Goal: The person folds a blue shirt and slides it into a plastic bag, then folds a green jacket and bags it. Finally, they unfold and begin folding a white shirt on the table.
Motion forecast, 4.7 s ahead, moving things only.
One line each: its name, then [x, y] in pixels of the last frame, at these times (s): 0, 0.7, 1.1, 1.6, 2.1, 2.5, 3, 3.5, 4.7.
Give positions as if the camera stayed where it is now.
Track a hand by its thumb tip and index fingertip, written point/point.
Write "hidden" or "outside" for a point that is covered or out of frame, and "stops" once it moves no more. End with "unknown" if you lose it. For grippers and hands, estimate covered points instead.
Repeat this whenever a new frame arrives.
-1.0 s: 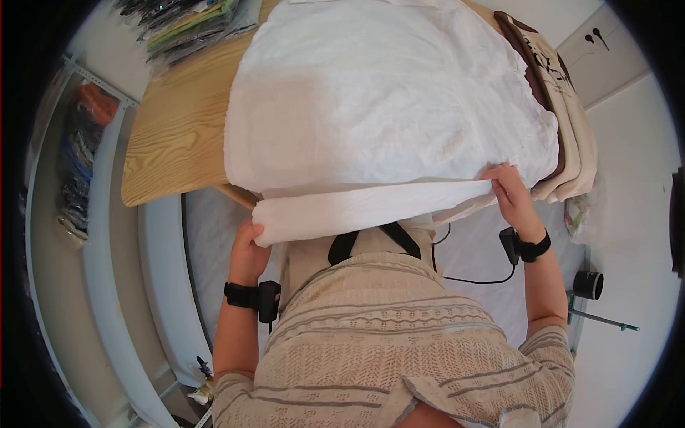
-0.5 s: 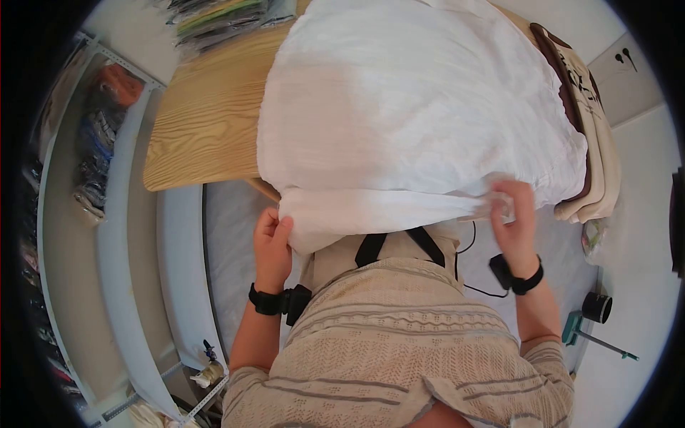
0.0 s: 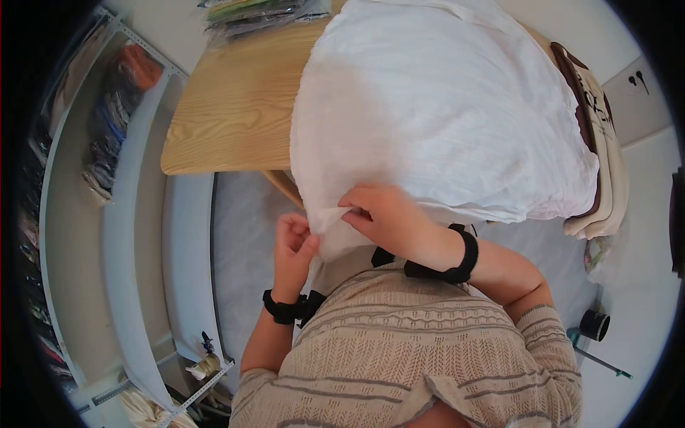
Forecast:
white shirt: [433, 118] [457, 117] [478, 126] [499, 130] [492, 132] [463, 124] [500, 115] [491, 73] [494, 75]
left hand: [319, 236]/[315, 224] [322, 223]/[330, 209] [310, 217]/[317, 191] [306, 209]/[293, 172] [282, 224]/[302, 217] [299, 232]/[325, 195] [308, 140]/[308, 127] [332, 44]/[331, 55] [326, 52]/[329, 60]
right hand: [350, 219]/[343, 208] [420, 251]/[410, 238] [557, 227]/[562, 221] [562, 241]/[557, 228] [591, 261]/[588, 245] [594, 262]/[589, 244] [621, 258]/[615, 228] [610, 144]/[601, 141] [592, 152]/[593, 156]

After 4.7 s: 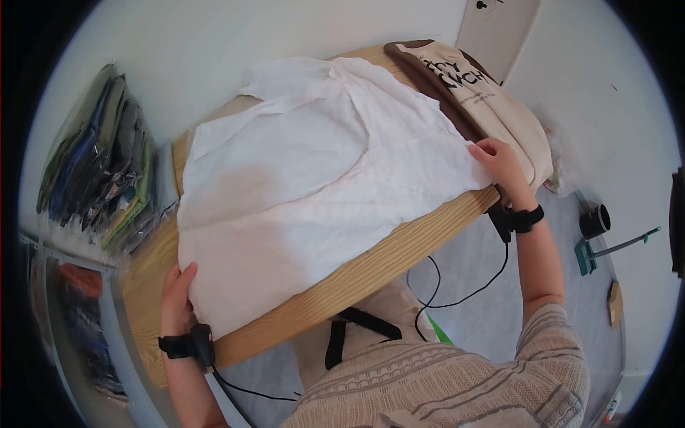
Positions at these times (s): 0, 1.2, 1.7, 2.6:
white shirt: [321, 180] [297, 175] [283, 185] [285, 180]
left hand: [190, 263]/[199, 258] [189, 253]/[198, 253] [182, 249]/[192, 248] [190, 263]/[178, 234]
right hand: [474, 147]/[478, 146] [349, 157]/[356, 156] [354, 172]/[363, 165] [354, 167]/[368, 165]

